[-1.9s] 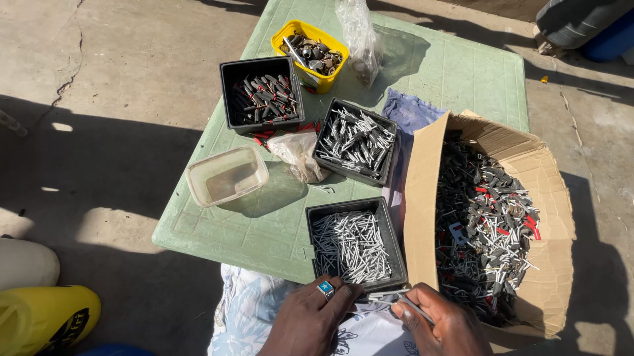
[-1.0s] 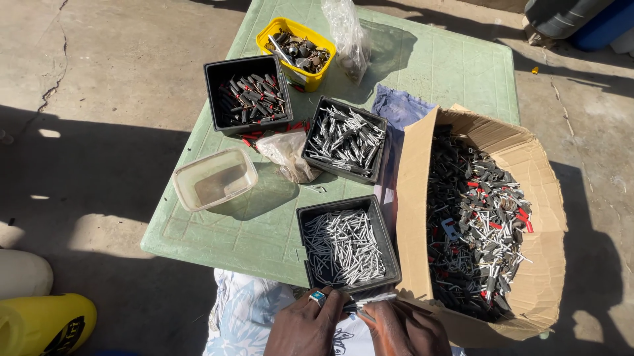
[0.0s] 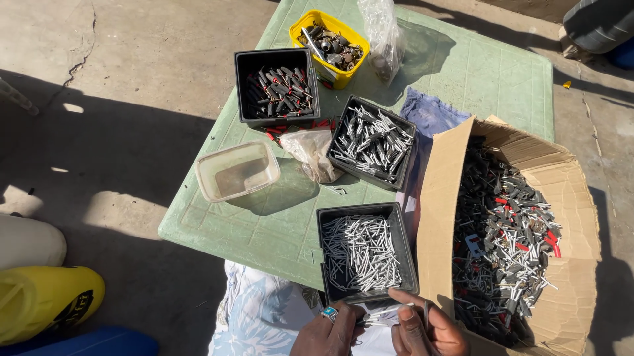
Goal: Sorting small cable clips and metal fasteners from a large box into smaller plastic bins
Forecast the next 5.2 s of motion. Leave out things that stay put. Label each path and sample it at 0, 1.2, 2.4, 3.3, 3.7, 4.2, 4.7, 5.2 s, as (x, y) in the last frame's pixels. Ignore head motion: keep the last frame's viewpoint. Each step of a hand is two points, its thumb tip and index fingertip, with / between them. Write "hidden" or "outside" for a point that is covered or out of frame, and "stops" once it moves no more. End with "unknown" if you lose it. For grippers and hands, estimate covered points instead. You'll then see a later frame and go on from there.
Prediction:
thin dark metal rod tool: (426, 316) (415, 272) (386, 236) hidden hidden hidden (372, 230) hidden
bunch of silver pins with black plastic: (372, 317) (340, 238) (368, 186) (363, 186) (359, 185) (359, 184) (363, 188) (374, 201)
left hand: (356, 323)/(362, 315) (338, 243)/(347, 253) (355, 201)/(359, 200) (360, 196)/(353, 197) (356, 195)/(353, 194) (356, 198)/(349, 196) (358, 195)/(354, 199) (360, 205)/(364, 198)
right hand: (403, 310)/(392, 291) (399, 252)/(381, 255) (382, 242)/(387, 219) (365, 250)/(372, 246) (358, 248)/(365, 247) (362, 245)/(362, 252) (380, 257)/(377, 231) (417, 219)/(405, 204)

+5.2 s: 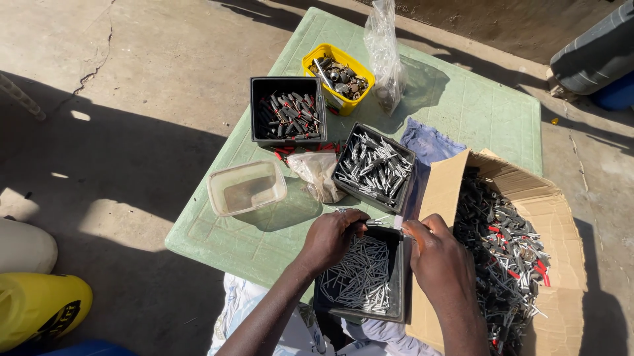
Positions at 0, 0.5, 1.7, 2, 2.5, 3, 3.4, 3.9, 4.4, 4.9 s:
thin dark metal rod tool: hidden hidden (411, 234) (413, 233) (449, 286) (423, 306) (418, 290) (406, 290) (400, 293) (392, 297)
bunch of silver pins with black plastic: (376, 222) (381, 228) (379, 229) (380, 229) (370, 243) (384, 273) (380, 271) (381, 215) (381, 165) hidden
left hand: (363, 226)/(367, 219) (364, 231)/(371, 225) (365, 235)/(367, 226) (364, 236)/(366, 229) (354, 265)/(368, 249) (368, 291)/(379, 286) (375, 283)/(363, 299) (357, 240)/(364, 233) (386, 188)/(384, 176) (360, 261)/(359, 262)
right hand: (418, 242)/(406, 226) (414, 242)/(400, 228) (395, 230)/(392, 237) (390, 231)/(395, 235) (416, 259)/(416, 248) (382, 279)/(376, 282) (375, 278)/(370, 274) (378, 268)/(387, 255) (375, 274)/(370, 268) (382, 291)/(367, 291)

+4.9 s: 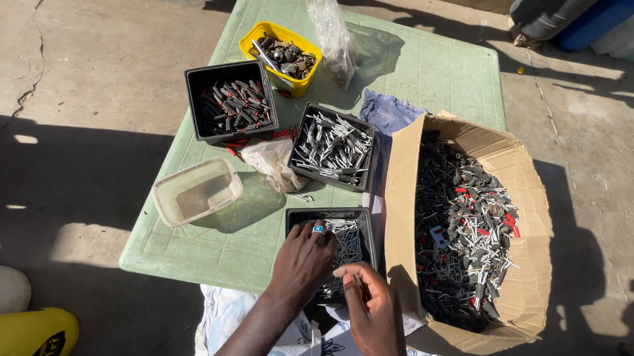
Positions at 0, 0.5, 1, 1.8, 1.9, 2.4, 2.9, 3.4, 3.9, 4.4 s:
thin dark metal rod tool: (358, 281) (411, 290) (403, 287) hidden hidden hidden hidden (516, 248) hidden hidden
left hand: (327, 248)/(326, 248) (325, 264)/(328, 249) (333, 243)/(328, 244) (341, 245)/(326, 249) (339, 247)/(326, 249) (337, 250)/(324, 249) stops
right hand: (347, 277)/(332, 279) (392, 283)/(376, 276) (394, 292)/(377, 274) (508, 245)/(487, 237) (509, 232)/(495, 219) (502, 206)/(498, 210) (501, 258)/(499, 260) (506, 253)/(504, 252) (487, 257)/(481, 259) (507, 267)/(502, 266)

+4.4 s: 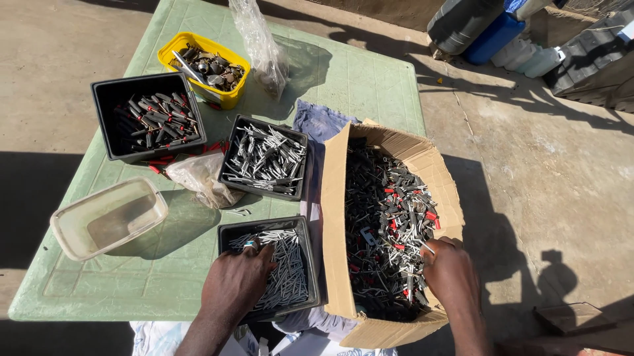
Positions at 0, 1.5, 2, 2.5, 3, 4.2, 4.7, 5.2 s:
thin dark metal rod tool: hidden (415, 262) (434, 225) (434, 236) (311, 269) (297, 272) (294, 265) (301, 265)
small bundle of silver pins: (426, 247) (394, 261) (425, 228) (412, 238) (280, 264) (265, 247) stops
left hand: (273, 265)/(264, 258) (273, 265)/(266, 257) (275, 264)/(263, 258) (270, 251)/(268, 246) (281, 262)/(280, 262) (261, 236)/(259, 249) stops
right hand: (428, 257)/(425, 256) (402, 262)/(396, 264) (424, 230)/(425, 230) (409, 237)/(417, 237) (284, 273)/(290, 277) (284, 266)/(283, 262) (282, 261)/(282, 257) (278, 263)/(278, 260)

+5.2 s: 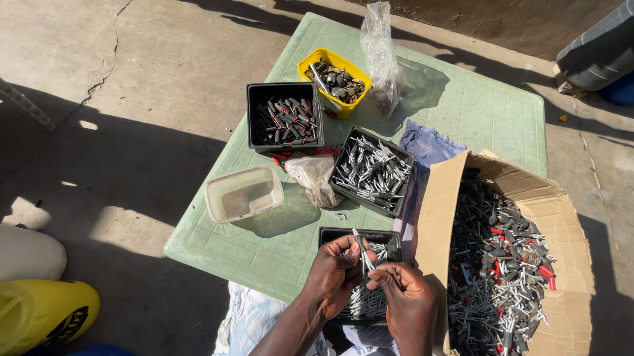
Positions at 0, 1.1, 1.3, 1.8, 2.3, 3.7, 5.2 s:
thin dark metal rod tool: (396, 280) hidden hidden hidden hidden (492, 345) hidden
left hand: (362, 244)/(364, 252) (356, 239)/(362, 252) (351, 240)/(360, 250) (358, 238)/(363, 250) (355, 236)/(361, 250) (342, 262)/(356, 240) (338, 279)/(360, 254)
right hand: (374, 271)/(374, 269) (378, 272)/(373, 271) (366, 269)/(363, 266) (365, 266)/(363, 263) (370, 264)/(366, 252) (483, 345)/(462, 319) (535, 289)/(545, 293)

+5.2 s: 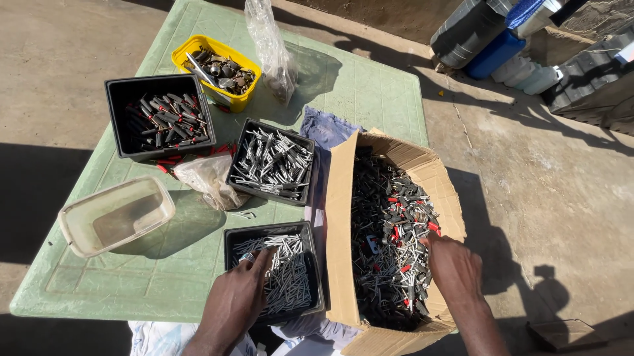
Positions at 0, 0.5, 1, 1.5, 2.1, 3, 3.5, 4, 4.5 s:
left hand: (255, 280)/(275, 248) (255, 258)/(269, 238) (255, 258)/(269, 238) (256, 258)/(270, 238) (255, 258)/(268, 240) (256, 259)/(269, 239) (255, 259)/(268, 239) (254, 260)/(270, 239) (351, 274)/(354, 281)
right hand: (429, 243)/(437, 245) (440, 247)/(432, 234) (443, 258)/(431, 258) (442, 265)/(430, 268) (444, 268)/(439, 263) (437, 260)/(435, 254) (454, 264)/(446, 252) (428, 254)/(433, 253) (363, 290)/(362, 300)

